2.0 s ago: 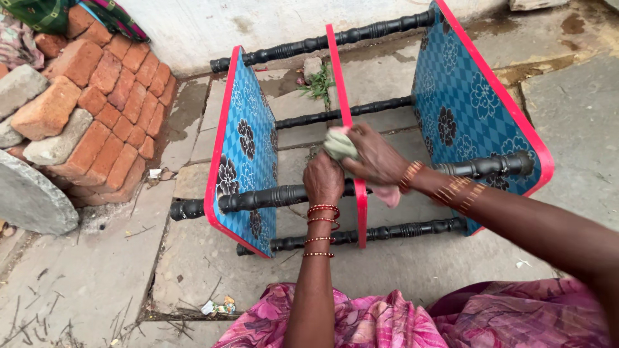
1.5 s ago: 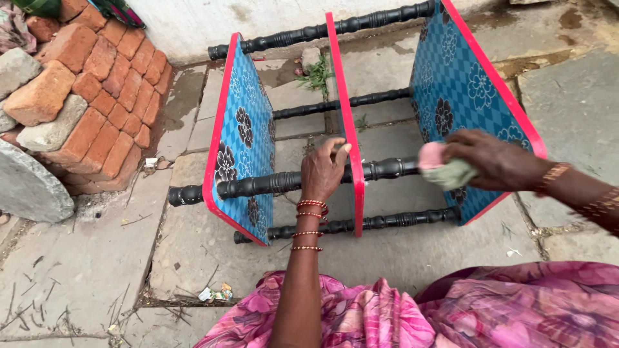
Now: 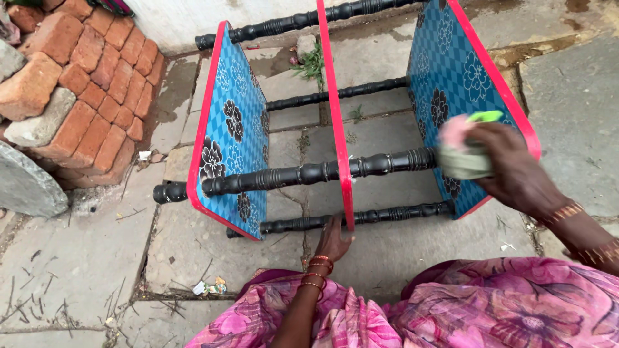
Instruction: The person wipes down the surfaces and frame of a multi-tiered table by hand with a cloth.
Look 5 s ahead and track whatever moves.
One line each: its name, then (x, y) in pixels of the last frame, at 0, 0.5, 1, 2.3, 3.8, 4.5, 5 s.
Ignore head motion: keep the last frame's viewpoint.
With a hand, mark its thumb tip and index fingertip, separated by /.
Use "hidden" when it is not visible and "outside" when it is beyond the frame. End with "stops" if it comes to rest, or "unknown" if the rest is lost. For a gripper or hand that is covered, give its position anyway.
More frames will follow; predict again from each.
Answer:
blue three-tier table with red edges and black legs: (339, 121) (334, 121) (336, 123) (340, 137) (374, 119) (367, 90) (365, 86)
green and pink cloth: (464, 147) (415, 216) (383, 200) (434, 177) (461, 82) (541, 29) (529, 18)
left hand: (353, 235)/(340, 208) (324, 231)/(323, 218) (333, 238)/(328, 228) (308, 243)/(303, 237) (326, 219)/(315, 208) (309, 105)/(306, 97) (314, 93)/(307, 81)
right hand: (478, 174)/(476, 137) (430, 218)/(415, 194) (386, 203)/(370, 183) (439, 161)/(437, 127) (439, 45)/(445, 38) (497, 57)/(519, 33) (517, 2)/outside

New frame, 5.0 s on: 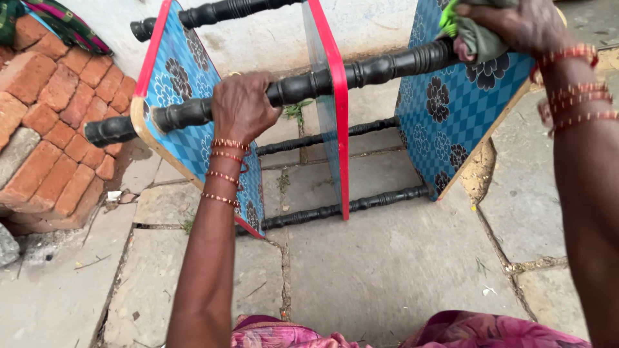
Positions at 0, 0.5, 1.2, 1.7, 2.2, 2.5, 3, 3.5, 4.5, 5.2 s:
blue three-tier table with red edges and black legs: (332, 102) (331, 107) (335, 114) (339, 114) (330, 109) (325, 108) (347, 119) (346, 130) (358, 134) (360, 126)
green and pink cloth: (476, 34) (382, 86) (400, 74) (405, 127) (391, 106) (392, 113) (439, 111) (442, 175) (453, 111) (494, 99)
left hand: (276, 101)/(269, 89) (210, 165)/(178, 168) (347, 137)/(317, 113) (358, 150)/(323, 117) (187, 97)/(196, 98) (186, 93)/(185, 86) (193, 99)/(191, 87) (193, 122)/(205, 110) (322, 104)/(305, 125) (328, 104)/(307, 125)
right hand: (463, 17)/(473, 15) (361, 94)/(379, 79) (386, 95)/(411, 42) (393, 135)/(393, 103) (385, 98)/(369, 66) (377, 110)/(363, 79) (424, 109)/(402, 67) (428, 174)/(404, 159) (426, 107)/(454, 55) (487, 73)/(499, 62)

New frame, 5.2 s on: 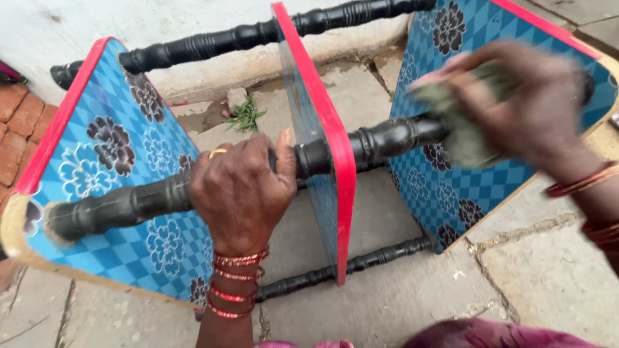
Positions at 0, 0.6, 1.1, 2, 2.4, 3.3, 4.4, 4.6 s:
blue three-tier table with red edges and black legs: (324, 155) (318, 155) (321, 162) (319, 156) (310, 156) (317, 122) (321, 132) (321, 132)
green and pink cloth: (464, 111) (514, 97) (449, 120) (395, 143) (421, 145) (278, 14) (313, 33) (306, 19)
left hand: (284, 133)/(261, 159) (269, 135)/(252, 163) (268, 131)/(255, 151) (269, 139)/(254, 165) (271, 142)/(253, 170) (292, 127)/(272, 147) (341, 38)/outside (325, 20)/outside
right hand: (455, 84)/(465, 70) (492, 102)/(500, 62) (442, 120)/(439, 89) (378, 120)/(397, 97) (427, 165)/(401, 138) outside outside outside

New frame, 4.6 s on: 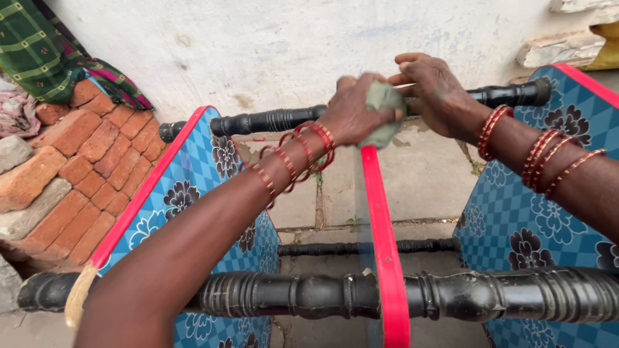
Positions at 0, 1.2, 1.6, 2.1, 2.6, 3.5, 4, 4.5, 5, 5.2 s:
blue three-tier table with red edges and black legs: (377, 232) (380, 233) (379, 231) (381, 238) (376, 236) (372, 239) (367, 239) (372, 243) stops
green and pink cloth: (381, 111) (345, 129) (342, 242) (344, 144) (351, 229) (382, 152) (361, 122) (406, 250) (405, 122) (383, 99)
left hand: (400, 116)/(379, 81) (340, 123)/(346, 139) (334, 218)/(321, 242) (342, 136)/(351, 145) (342, 203)/(316, 228) (394, 200)/(396, 190) (392, 163)/(400, 146) (394, 215)/(404, 210) (387, 116)/(395, 104) (361, 87)/(366, 68)
right hand: (405, 66)/(397, 60) (378, 111)/(367, 99) (365, 116)/(364, 108) (375, 108)/(370, 106) (382, 114)/(375, 93) (400, 108)/(379, 99) (386, 105)/(380, 87) (421, 84)/(394, 73) (395, 78)/(382, 86) (393, 76)/(380, 85)

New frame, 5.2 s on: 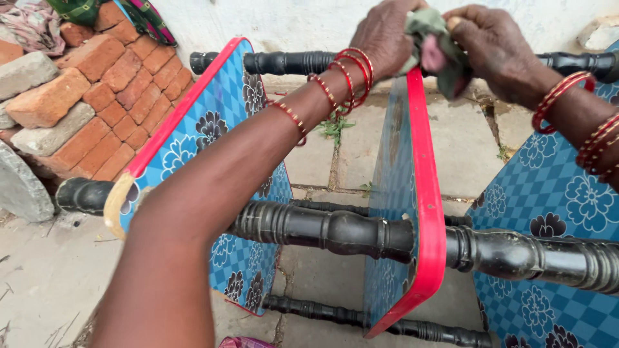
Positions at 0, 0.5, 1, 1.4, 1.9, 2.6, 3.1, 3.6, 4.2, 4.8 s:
blue three-tier table with red edges and black legs: (406, 193) (401, 193) (399, 196) (389, 207) (385, 206) (370, 220) (357, 221) (370, 218) (377, 220) (381, 211)
green and pink cloth: (435, 48) (388, 105) (395, 162) (354, 219) (315, 237) (288, 225) (316, 243) (246, 227) (377, 258) (258, 204)
left hand: (412, 33)/(422, 10) (394, 104)/(386, 94) (405, 170)/(371, 170) (340, 250)/(347, 196) (326, 266)/(336, 213) (308, 260)/(296, 194) (342, 264)/(332, 214) (274, 251)/(265, 204) (389, 260)/(393, 224) (275, 250)/(256, 161)
right hand: (455, 19)/(436, 31) (424, 51)/(412, 48) (406, 68)/(399, 63) (421, 119)/(398, 101) (422, 157)/(392, 131) (389, 144)/(387, 129) (382, 138)/(383, 129) (397, 139)/(395, 130) (394, 143)/(393, 134) (277, 292)/(257, 228)

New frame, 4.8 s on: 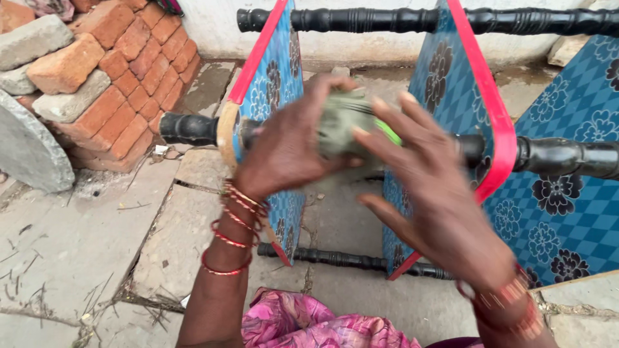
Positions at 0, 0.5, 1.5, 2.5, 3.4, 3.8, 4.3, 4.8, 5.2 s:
blue three-tier table with red edges and black legs: (445, 145) (445, 145) (445, 145) (445, 145) (444, 124) (443, 122) (443, 143) (447, 150) (447, 150)
green and pink cloth: (348, 128) (391, 155) (331, 118) (304, 144) (412, 92) (431, 200) (532, 159) (481, 144) (469, 106)
left hand: (362, 166)/(348, 92) (332, 126)/(309, 56) (334, 115)/(322, 57) (301, 185)/(297, 164) (418, 73)/(402, 65) (449, 167)/(434, 146) (527, 171)/(532, 139) (485, 79)/(492, 55) (487, 145)/(473, 70)
right hand: (371, 192)/(373, 131) (404, 169)/(410, 125) (340, 119)/(338, 84) (348, 203)/(308, 158) (504, 70)/(503, 25) (505, 72)/(488, 50) (542, 76)/(506, 55) (497, 136)/(491, 88) (495, 91)/(497, 62)

